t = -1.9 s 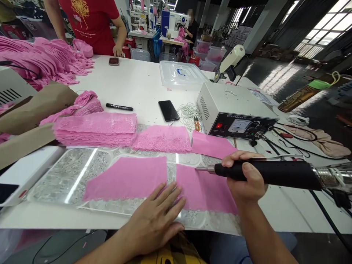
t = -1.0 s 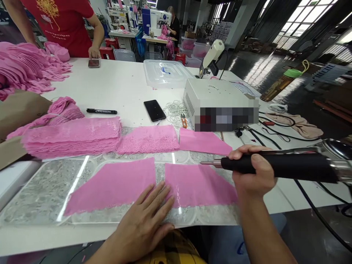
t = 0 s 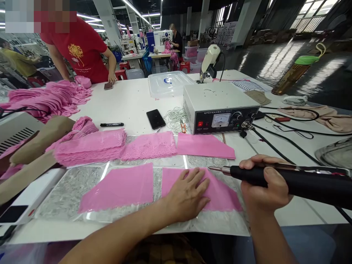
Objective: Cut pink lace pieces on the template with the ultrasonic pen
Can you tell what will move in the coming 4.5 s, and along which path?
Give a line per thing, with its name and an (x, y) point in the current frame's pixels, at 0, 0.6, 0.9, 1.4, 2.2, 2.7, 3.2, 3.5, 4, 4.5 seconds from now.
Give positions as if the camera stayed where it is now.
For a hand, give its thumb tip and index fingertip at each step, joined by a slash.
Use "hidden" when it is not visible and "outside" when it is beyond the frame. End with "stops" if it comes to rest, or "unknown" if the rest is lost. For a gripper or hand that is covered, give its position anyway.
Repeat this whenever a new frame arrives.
black ultrasonic pen: (289, 181) (282, 178) (294, 181) (296, 186) (320, 199) (323, 201) (351, 213) outside outside outside
right hand: (265, 172)/(266, 164) (256, 169)/(257, 164) (266, 171)/(267, 165) (272, 177)/(271, 171) (293, 190)/(290, 180) (292, 188)/(290, 181) (320, 199)/(317, 188) (331, 210)/(327, 198) (327, 206)/(323, 198) (342, 220)/(337, 207)

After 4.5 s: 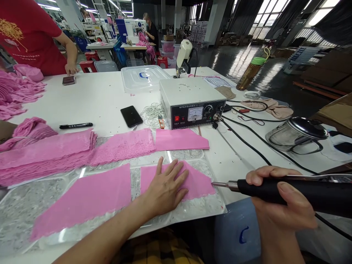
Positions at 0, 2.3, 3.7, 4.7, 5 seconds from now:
layered pink lace panel: (178, 182) (92, 210) (68, 206) hidden hidden
left hand: (187, 188)/(188, 172) (55, 204)/(63, 202) (29, 214)/(32, 217) (84, 180)/(89, 171) (100, 160)/(101, 154)
right hand: (278, 186)/(276, 177) (149, 197)/(155, 188) (105, 189)/(122, 189) (127, 164)/(130, 160) (130, 164)/(131, 159)

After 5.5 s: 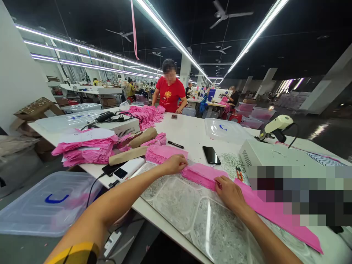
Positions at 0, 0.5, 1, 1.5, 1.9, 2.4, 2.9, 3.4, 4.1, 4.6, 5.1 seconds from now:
sheer pink lace piece: hidden hidden hidden hidden hidden hidden hidden hidden (202, 173) (219, 167) (261, 223)
left hand: (188, 167)/(188, 165) (157, 181)/(159, 185) (192, 177)/(192, 173) (190, 171)/(189, 173) (191, 175)/(189, 174) (191, 177)/(190, 173) (191, 175)/(191, 172) (191, 175)/(190, 172) (188, 173)/(190, 176) (227, 179)/(214, 179) (229, 213)/(227, 215)
right hand: (217, 183)/(212, 183) (207, 207)/(201, 206) (206, 183)/(204, 183) (208, 184)/(205, 184) (205, 183)/(204, 185) (206, 180)/(207, 186) (207, 182)/(205, 185) (202, 178)/(201, 180) (191, 166)/(193, 172) (218, 151)/(220, 156) (304, 235)/(304, 243)

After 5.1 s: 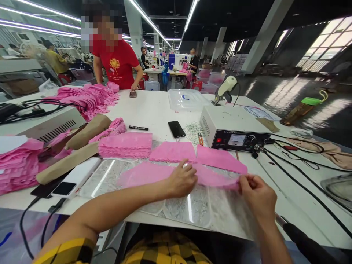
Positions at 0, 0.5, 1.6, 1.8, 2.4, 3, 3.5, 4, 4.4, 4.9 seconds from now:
sheer pink lace piece: (216, 178) (213, 191) (217, 194) (217, 194) (217, 194) hidden hidden hidden hidden hidden
plain pink fabric piece: hidden hidden hidden (219, 159) (215, 157) (215, 189) (215, 190) (216, 188) (216, 188) (218, 192)
plain pink fabric piece: hidden hidden hidden (219, 157) (215, 156) (215, 187) (215, 187) (216, 185) stops
left hand: (193, 180)/(193, 182) (172, 194)/(177, 180) unknown
right hand: (240, 175)/(240, 180) (233, 204)/(238, 206) (248, 175)/(247, 177) (238, 171)/(234, 171) (225, 164)/(223, 164) (234, 208)/(227, 203) (233, 208)/(228, 206) (233, 206)/(229, 207) (232, 207)/(230, 203) (240, 199)/(233, 194)

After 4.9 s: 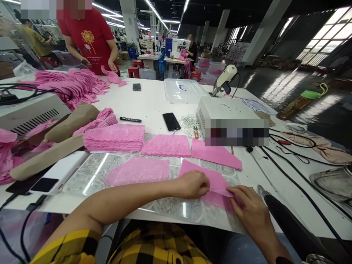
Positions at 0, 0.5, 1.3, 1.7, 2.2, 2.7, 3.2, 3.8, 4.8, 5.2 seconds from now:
plain pink fabric piece: (209, 180) (156, 184) (149, 187) (149, 185) (149, 177) (147, 178) (143, 179) (142, 177) (141, 168) (141, 168)
left hand: (205, 190)/(206, 194) (157, 146)/(160, 164) (140, 168)/(140, 175) (135, 170)/(137, 175) (125, 170)/(135, 165) (128, 183)/(137, 183) (120, 189)/(131, 182) (119, 190)/(132, 182) (176, 189)/(187, 186) (178, 190)/(175, 194)
right hand: (232, 194)/(225, 189) (156, 164)/(145, 163) (176, 180)/(178, 185) (173, 181)/(177, 186) (167, 162)/(169, 164) (165, 194)/(168, 195) (165, 193)/(167, 194) (170, 198)/(162, 197) (245, 213)/(239, 205) (247, 219)/(241, 213)

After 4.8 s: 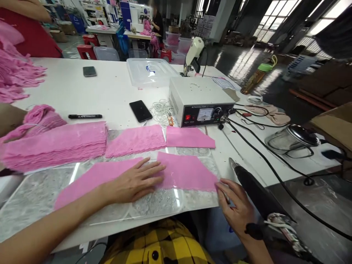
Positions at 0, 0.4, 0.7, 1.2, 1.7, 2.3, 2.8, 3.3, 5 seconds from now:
black ultrasonic pen: (261, 198) (261, 198) (261, 198) (261, 198) (261, 198) (261, 198) hidden hidden (302, 211)
left hand: (153, 189)/(164, 181) (155, 190)/(152, 194) (168, 199)/(177, 193) (186, 197)/(197, 185) (186, 199)/(196, 187) (185, 201)/(198, 187) (186, 202)/(197, 187) (186, 203)/(198, 187) (188, 205)/(198, 189)
right hand: (220, 190)/(215, 185) (222, 195)/(217, 191) (224, 196)/(221, 192) (226, 195)/(220, 190) (225, 195)/(219, 190) (225, 196)/(218, 186) unknown

